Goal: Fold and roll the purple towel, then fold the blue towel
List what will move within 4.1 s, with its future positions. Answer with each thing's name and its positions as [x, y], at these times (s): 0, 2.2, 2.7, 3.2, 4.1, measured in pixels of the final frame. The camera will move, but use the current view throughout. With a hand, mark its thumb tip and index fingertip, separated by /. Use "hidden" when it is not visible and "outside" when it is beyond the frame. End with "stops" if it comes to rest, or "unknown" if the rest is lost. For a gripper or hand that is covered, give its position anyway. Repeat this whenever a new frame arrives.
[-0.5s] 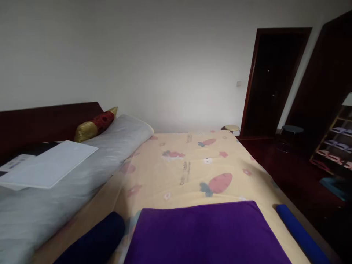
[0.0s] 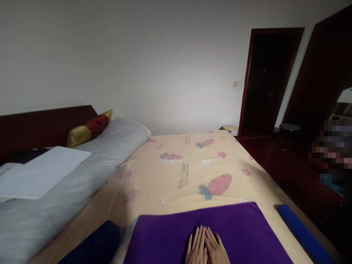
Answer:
purple towel: [207, 233] [205, 242] [204, 240] [213, 223] [200, 261]
left hand: [208, 252]/[207, 234] [201, 211]/[203, 210] [201, 203]/[203, 205] [149, 176]/[148, 174] [85, 247]/[90, 236]

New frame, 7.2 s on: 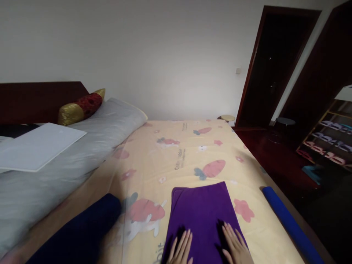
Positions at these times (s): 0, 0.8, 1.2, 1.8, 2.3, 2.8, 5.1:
left hand: [187, 255]/[194, 238] [190, 200]/[190, 188] [175, 197]/[175, 189] [170, 190]/[173, 191] [193, 202]/[194, 190] [186, 203]/[186, 191] unknown
right hand: [222, 250]/[222, 231] [200, 204]/[200, 191] [220, 196]/[221, 185] [220, 196]/[221, 185] [203, 201]/[202, 189] [214, 201]/[216, 189] unknown

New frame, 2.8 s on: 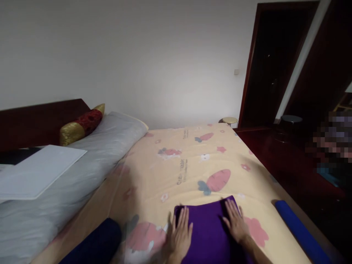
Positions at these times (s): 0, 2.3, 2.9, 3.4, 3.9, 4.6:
purple towel: [208, 233] hidden [213, 244] stops

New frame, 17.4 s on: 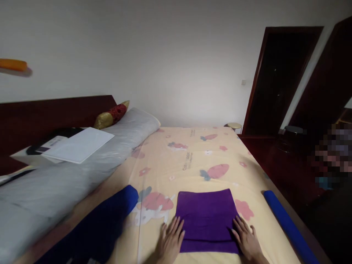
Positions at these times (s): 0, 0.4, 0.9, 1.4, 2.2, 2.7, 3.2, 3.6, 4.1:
left hand: [183, 233]/[186, 219] [189, 257]/[197, 244] [174, 253]/[185, 241] [183, 254]/[196, 240] [199, 235]/[204, 224] outside/[197, 256] [173, 251]/[188, 238] [171, 250]/[184, 238] [187, 251]/[195, 237]
right hand: [231, 233]/[232, 221] outside/[226, 249] [240, 248]/[235, 243] [232, 252]/[226, 236] [216, 233]/[212, 223] outside/[224, 251] [231, 249]/[225, 239] [238, 250]/[229, 244] [222, 255]/[215, 241]

